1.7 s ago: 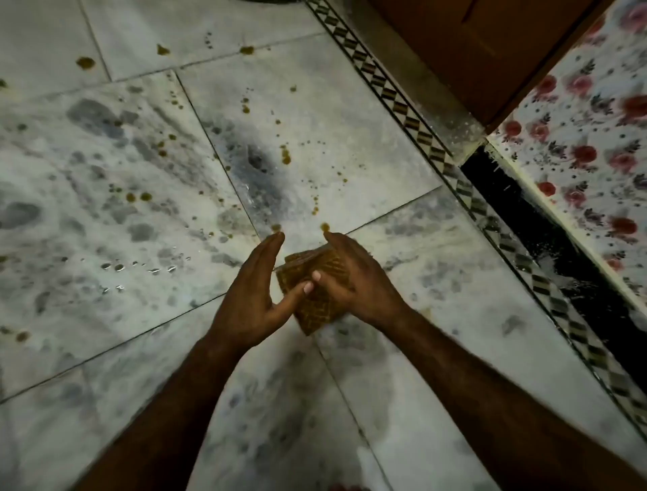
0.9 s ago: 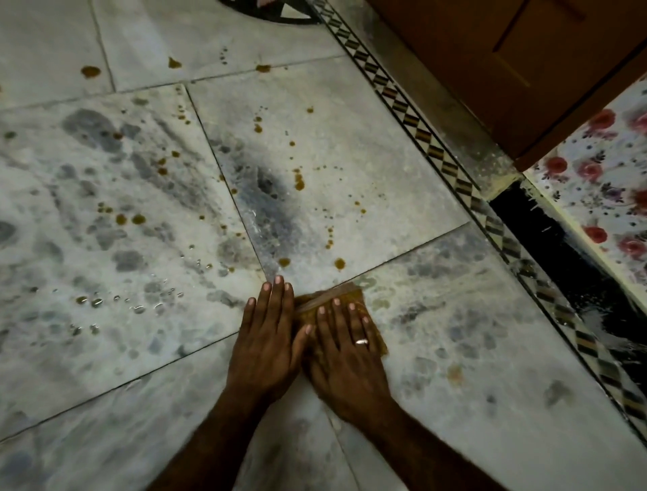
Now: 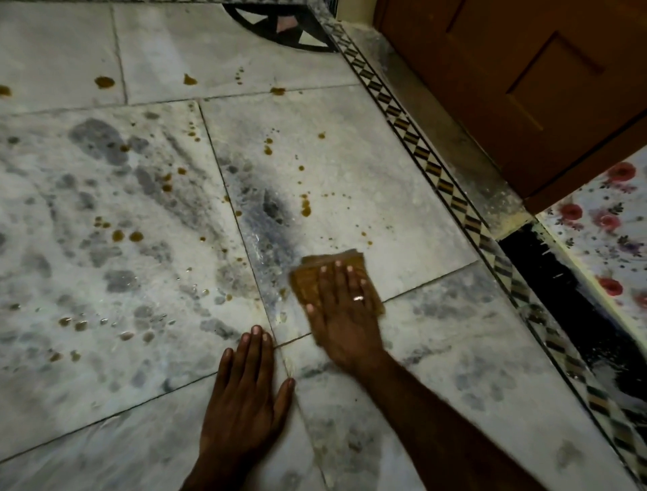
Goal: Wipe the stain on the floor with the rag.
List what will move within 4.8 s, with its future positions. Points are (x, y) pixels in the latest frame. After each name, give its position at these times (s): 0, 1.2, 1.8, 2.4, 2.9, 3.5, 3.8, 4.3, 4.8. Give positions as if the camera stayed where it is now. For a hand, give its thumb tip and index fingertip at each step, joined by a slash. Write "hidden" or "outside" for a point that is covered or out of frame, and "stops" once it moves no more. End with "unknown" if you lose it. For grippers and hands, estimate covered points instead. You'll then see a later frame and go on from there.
mustard-brown rag: (336, 292) (404, 246) (350, 254) (305, 323) (292, 335) (216, 306) (217, 328) (147, 331) (48, 347)
left hand: (287, 380)/(263, 339) (293, 368)/(267, 339) (290, 376)/(264, 339) (270, 364)/(250, 328) (211, 363)/(182, 331) (144, 371)/(114, 344) (108, 392)/(75, 362) (42, 421)/outside outside
right hand: (316, 305)/(331, 270) (389, 250)/(403, 226) (331, 260)/(344, 232) (287, 347)/(293, 300) (275, 365)/(276, 318) (186, 322)/(200, 275) (198, 352)/(201, 301) (120, 353)/(126, 301) (16, 380)/(19, 319)

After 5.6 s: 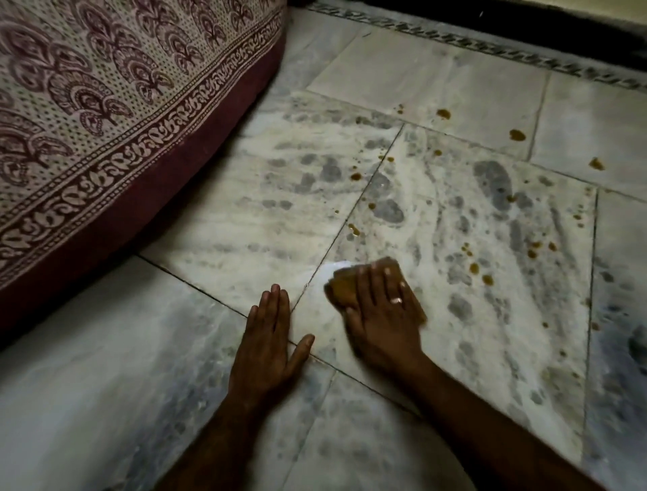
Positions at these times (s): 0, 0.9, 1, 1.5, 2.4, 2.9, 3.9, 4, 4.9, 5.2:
mustard-brown rag: (375, 300) (543, 405) (538, 373) (574, 393) (619, 464) outside outside outside (615, 393) (564, 348)
left hand: (308, 333)/(283, 291) (417, 364)/(390, 324) (425, 370)/(399, 326) (523, 396)/(497, 354) (552, 387)/(527, 349) (554, 397)/(543, 351) (624, 417)/(618, 368) (623, 418)/(618, 369) (533, 365)/(516, 323) (505, 353)/(490, 313)
right hand: (352, 308)/(364, 269) (513, 417)/(526, 372) (510, 376)/(531, 338) (537, 392)/(559, 355) outside/(617, 473) (646, 458)/outside outside outside (584, 404)/(604, 363) (536, 366)/(551, 324)

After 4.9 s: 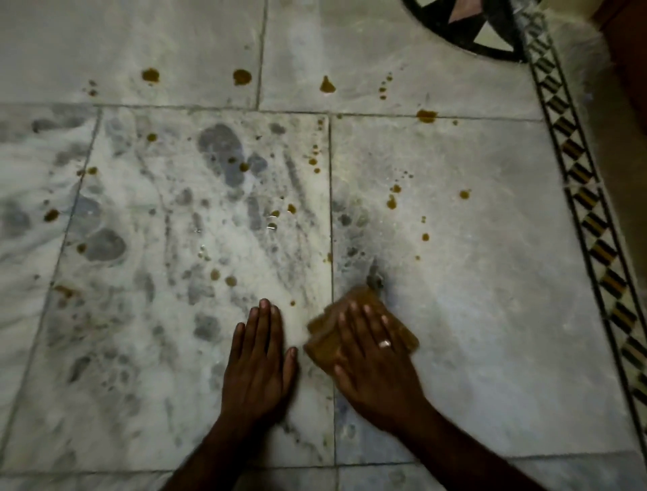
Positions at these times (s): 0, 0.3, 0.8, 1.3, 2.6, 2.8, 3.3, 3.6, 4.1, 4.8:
mustard-brown rag: (360, 336) (311, 317) (283, 331) (272, 314) (194, 315) (168, 262) (124, 256) (96, 301) (42, 307) (74, 347)
left hand: (288, 348)/(270, 310) (261, 350)/(241, 314) (221, 341)/(201, 309) (171, 331)/(147, 303) (94, 333)/(60, 315) (77, 328)/(41, 315) (25, 319)/outside outside outside (16, 310)/outside
right hand: (339, 359)/(348, 312) (291, 347)/(297, 298) (274, 365)/(268, 317) (265, 345)/(261, 298) (192, 344)/(183, 307) (161, 286)/(159, 246) (112, 278)/(118, 241) (108, 328)/(80, 295) (50, 343)/(21, 314) (98, 382)/(83, 360)

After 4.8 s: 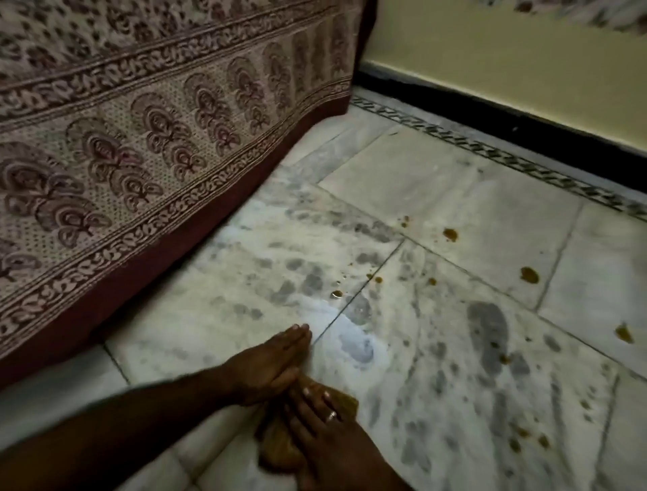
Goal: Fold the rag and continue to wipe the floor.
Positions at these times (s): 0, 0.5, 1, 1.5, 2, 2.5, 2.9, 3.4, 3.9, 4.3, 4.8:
mustard-brown rag: (305, 423) (318, 410) (307, 375) (318, 353) (319, 335) (317, 346) (322, 355) (336, 354) (345, 317) (344, 300) (343, 307)
left hand: (296, 364)/(304, 326) (314, 355)/(334, 365) (295, 328)/(308, 324) (299, 295)/(317, 302) (295, 295)/(306, 301) (302, 341)/(312, 297) (307, 340)/(302, 332) (312, 306)/(310, 282) (305, 305)/(307, 281) stops
right hand: (301, 472)/(293, 431) (340, 380)/(340, 373) (320, 328)/(317, 325) (339, 342)/(340, 327) (348, 319)/(350, 315) (340, 367)/(347, 322) (350, 349)/(356, 347) (316, 346)/(336, 324) (323, 311)/(345, 291) (323, 297)/(337, 274) (323, 313)/(331, 284)

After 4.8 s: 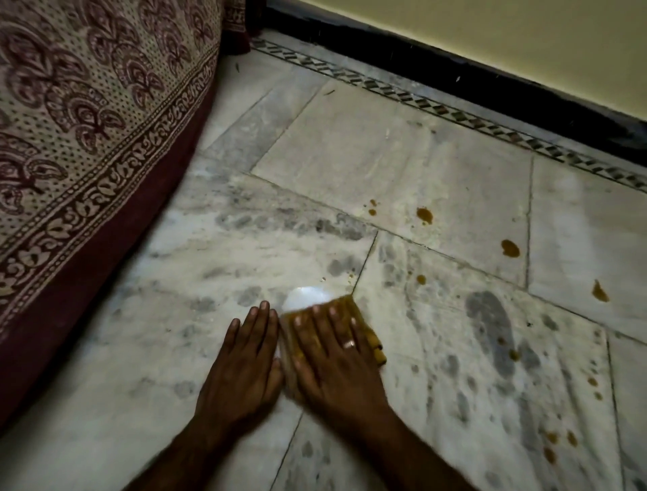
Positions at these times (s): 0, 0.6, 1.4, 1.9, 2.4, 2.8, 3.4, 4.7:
mustard-brown rag: (331, 344) (355, 313) (328, 339) (356, 412) (460, 458) (465, 453) outside outside
left hand: (274, 360)/(269, 317) (274, 355)/(263, 317) (275, 358)/(271, 319) (280, 360)/(273, 318) (386, 402)/(377, 361) (428, 393)/(414, 346) (499, 445)/(492, 398) outside/(601, 456)
right hand: (306, 358)/(308, 316) (333, 316)/(337, 280) (302, 349)/(305, 310) (330, 427)/(334, 380) (431, 465)/(438, 415) (428, 455)/(437, 409) outside outside

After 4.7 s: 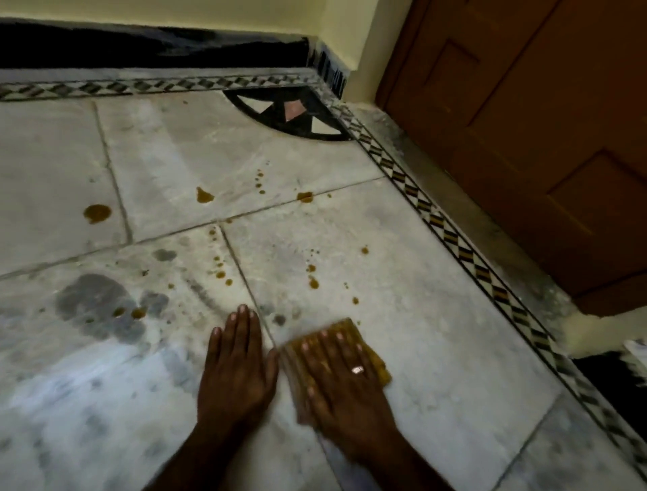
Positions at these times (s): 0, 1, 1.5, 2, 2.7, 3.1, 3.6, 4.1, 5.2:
mustard-brown rag: (334, 368) (364, 318) (350, 289) (348, 285) (327, 275) (390, 265) (377, 244) (342, 285) (353, 300)
left hand: (271, 348)/(249, 324) (271, 347)/(249, 316) (271, 346)/(247, 316) (271, 349)/(248, 315) (270, 349)/(247, 315) (320, 278)/(299, 254) (313, 282)/(295, 256) (306, 267)/(286, 243) (316, 279)/(297, 249)
right hand: (317, 384)/(314, 345) (346, 326)/(347, 292) (331, 294)/(335, 263) (330, 290)/(332, 262) (307, 286)/(305, 258) (371, 268)/(375, 243) (358, 247)/(361, 227) (321, 309)/(312, 275) (333, 325)/(328, 293)

